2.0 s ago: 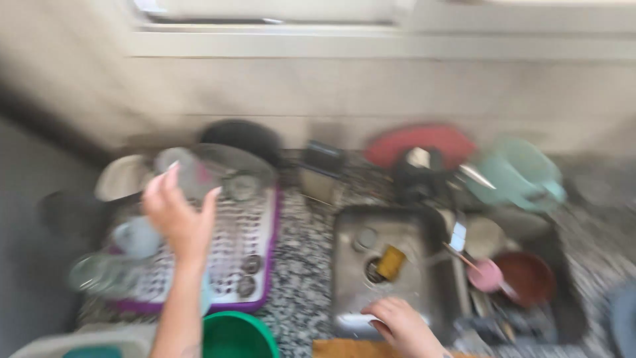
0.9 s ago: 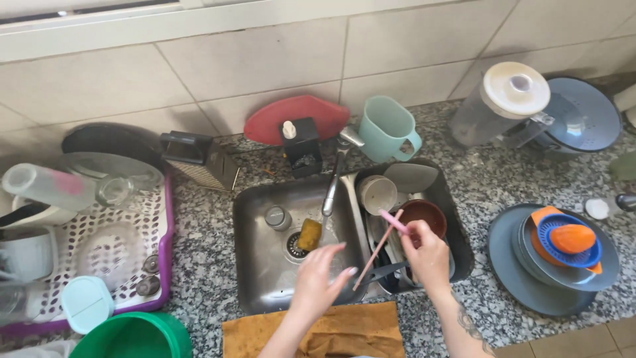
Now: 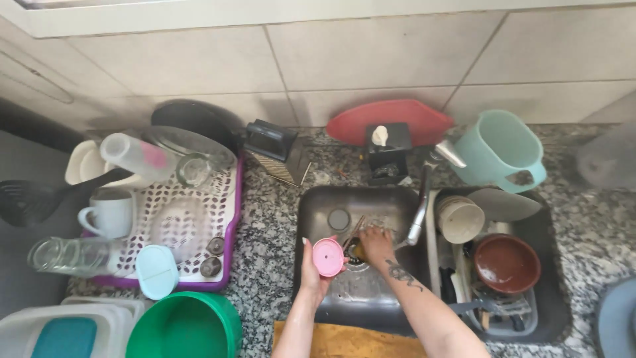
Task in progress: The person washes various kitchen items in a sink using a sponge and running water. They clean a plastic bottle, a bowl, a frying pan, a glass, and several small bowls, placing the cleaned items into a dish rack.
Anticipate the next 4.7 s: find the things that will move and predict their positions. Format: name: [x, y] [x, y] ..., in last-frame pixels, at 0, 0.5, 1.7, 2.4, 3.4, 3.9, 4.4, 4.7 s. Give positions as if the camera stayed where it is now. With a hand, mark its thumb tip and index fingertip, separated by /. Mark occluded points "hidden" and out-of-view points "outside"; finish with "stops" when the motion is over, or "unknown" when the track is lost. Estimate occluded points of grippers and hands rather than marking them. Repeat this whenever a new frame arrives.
pink round lid: [328, 257] [368, 246] [364, 234] [382, 245] [395, 251] [368, 244] [394, 253] [391, 256]
yellow sponge: [360, 251] [376, 258] [397, 257] hidden [419, 281] [426, 244] [424, 249] [423, 252]
left hand: [307, 239]/[337, 238] [373, 232]/[381, 228] [353, 220]/[363, 218] [378, 225]/[399, 225] [391, 245]/[392, 232] [357, 245]/[358, 238] [393, 254]/[396, 248] [386, 251]/[389, 246]
right hand: [364, 251]/[361, 237] [386, 250]/[387, 243] [400, 248]/[398, 246] [385, 227]/[391, 231] [419, 253]/[413, 257] [436, 226]/[416, 224] [396, 220]/[394, 243] [399, 215]/[395, 235]

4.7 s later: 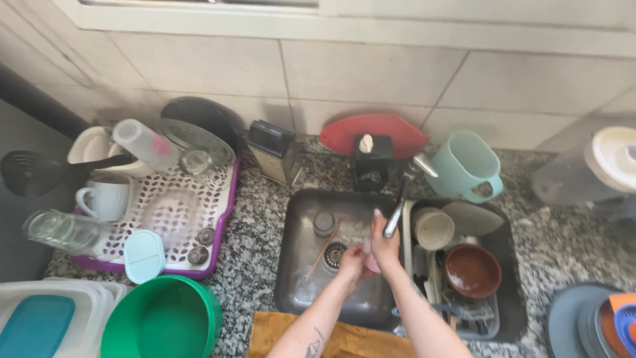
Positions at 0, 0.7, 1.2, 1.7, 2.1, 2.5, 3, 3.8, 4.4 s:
pink round lid: [371, 262] [369, 251] [294, 215] [235, 202] [188, 191] stops
yellow sponge: [400, 252] [397, 258] [362, 257] [376, 256] [363, 248] [425, 249] [389, 178] [426, 228] [428, 237]
left hand: [366, 252]/[369, 248] [351, 265]/[358, 249] [267, 231]/[265, 218] [155, 172]/[142, 164] [325, 240]/[320, 208] [373, 251]/[378, 237] [350, 174]/[364, 143] [331, 229]/[341, 213] [342, 271]/[352, 265]
right hand: [379, 214]/[375, 232] [383, 251]/[385, 247] [349, 240]/[351, 234] [374, 245]/[364, 242] [366, 235]/[359, 235] [418, 241]/[424, 234] [396, 173]/[402, 169] [429, 215]/[426, 214] [415, 223]/[417, 234]

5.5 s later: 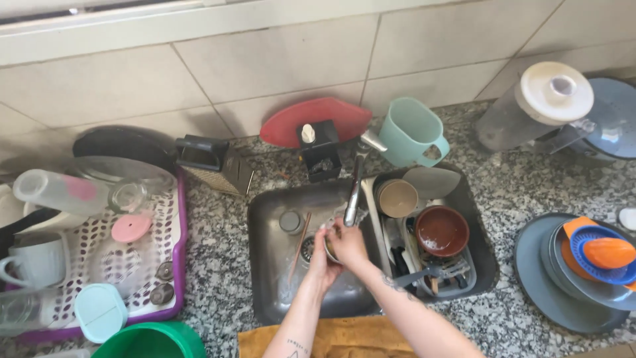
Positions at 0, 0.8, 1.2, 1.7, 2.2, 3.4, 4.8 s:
yellow sponge: [333, 242] [381, 221] [393, 212] [411, 217] [421, 223] hidden [411, 226]
small cream bowl: [331, 247] [333, 259] [342, 274] stops
small tan bowl: [397, 198] [402, 189] [406, 187] [418, 182] [424, 188] [338, 236] [292, 273]
small pink bowl: hidden hidden hidden hidden [403, 217] [403, 217] [412, 196]
left hand: [327, 220]/[339, 227] [340, 271]/[332, 249] [345, 247]/[338, 233] [361, 240]/[359, 228] [356, 239]/[355, 231] [321, 218]/[339, 228] [342, 254]/[333, 234]
right hand: [330, 232]/[331, 225] [379, 200]/[389, 207] [399, 195]/[400, 195] [411, 205]/[415, 205] [420, 209]/[422, 204] [339, 240]/[336, 236] [411, 205]/[411, 209]

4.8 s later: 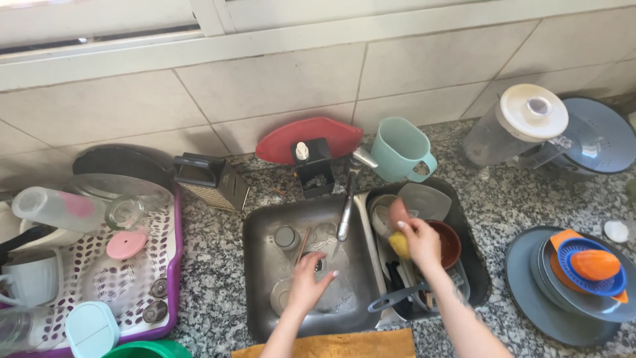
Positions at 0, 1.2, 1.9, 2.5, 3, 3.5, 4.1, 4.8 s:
yellow sponge: [399, 245] hidden [357, 260] [371, 267] [328, 254] hidden hidden hidden
small pink bowl: [399, 215] [325, 249] [320, 255] [285, 296] stops
small white bowl: [384, 212] [384, 212] [384, 212] [352, 239] [329, 261] [320, 253] [323, 256] [323, 251]
left hand: [334, 273]/[325, 254] [312, 229]/[332, 239] [330, 248]/[318, 238] [340, 245]/[328, 227] [316, 246]/[331, 247] [302, 245]/[318, 245] [309, 244]/[331, 244] [308, 238]/[330, 237]
right hand: [399, 224]/[399, 227] [325, 255]/[324, 250] [352, 241]/[352, 237] [364, 250]/[362, 243] [336, 248]/[334, 246] [312, 258]/[312, 254] [314, 253]/[312, 251] [318, 251]/[316, 248]

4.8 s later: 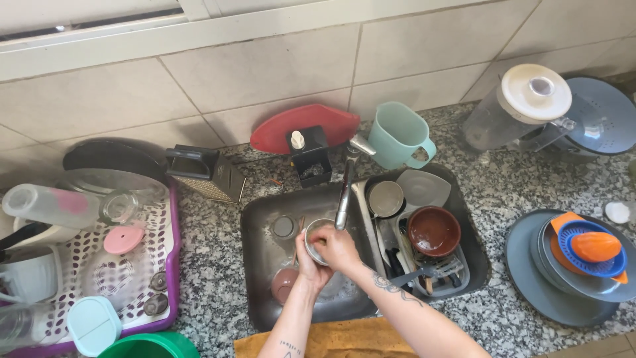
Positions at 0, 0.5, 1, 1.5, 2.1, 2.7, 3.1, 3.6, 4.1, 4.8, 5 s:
yellow sponge: hidden hidden hidden hidden [327, 254] hidden hidden hidden [368, 223] [371, 256] [363, 260]
small white bowl: [320, 242] [320, 245] [319, 245] [322, 246] [321, 257] [346, 258] [335, 244] [338, 241] [304, 261] [289, 286] [289, 286]
small grey bowl: [386, 199] [386, 199] [386, 199] [386, 199] [386, 199] [386, 199] [386, 199] [386, 199] [386, 199] [354, 225] [342, 247]
left hand: [305, 229]/[327, 227] [306, 228]/[321, 229] [304, 232]/[319, 232] [305, 234]/[319, 233] [307, 241]/[323, 240] [330, 239]/[345, 243] [331, 217]/[335, 223] [329, 225]/[325, 218] [314, 260]/[297, 245] [345, 237]/[335, 219] [338, 239]/[334, 226]
right hand: [316, 241]/[314, 239] [325, 251]/[321, 249] [326, 248]/[323, 246] [326, 251]/[323, 246] [323, 255]/[322, 245] [345, 248]/[342, 251] [340, 243]/[336, 240] [327, 224]/[327, 226] [365, 203]/[366, 216] [365, 234]/[361, 238] [364, 241]/[355, 245]

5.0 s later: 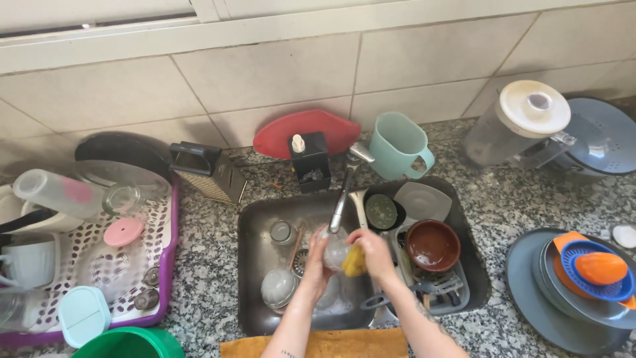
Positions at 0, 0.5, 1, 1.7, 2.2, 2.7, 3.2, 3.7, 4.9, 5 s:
yellow sponge: [354, 261] [322, 253] hidden hidden [340, 173] [306, 161] [359, 227] hidden [424, 258] [428, 252]
small grey bowl: [336, 250] [326, 249] [325, 247] [314, 248] [324, 270] [324, 270] [324, 270] [330, 272] [323, 283] [323, 283]
small green bowl: [381, 211] [381, 211] [381, 211] [381, 211] [381, 211] [381, 211] [381, 211] [382, 205] [398, 233] [398, 232]
left hand: [330, 238]/[328, 226] [312, 232]/[322, 238] [308, 233]/[328, 240] [316, 233]/[313, 224] [293, 210]/[293, 191] [290, 149]/[299, 140] [322, 256]/[326, 241] [332, 279]/[332, 268] [406, 257]/[392, 211] [407, 259]/[388, 213]
right hand: [356, 241]/[348, 245] [327, 253]/[325, 248] [319, 258]/[315, 252] [325, 259]/[322, 261] [343, 170]/[351, 160] [308, 151]/[313, 150] [352, 217]/[355, 209] [378, 212]/[378, 209] [409, 238]/[412, 233] [416, 233]/[419, 229]

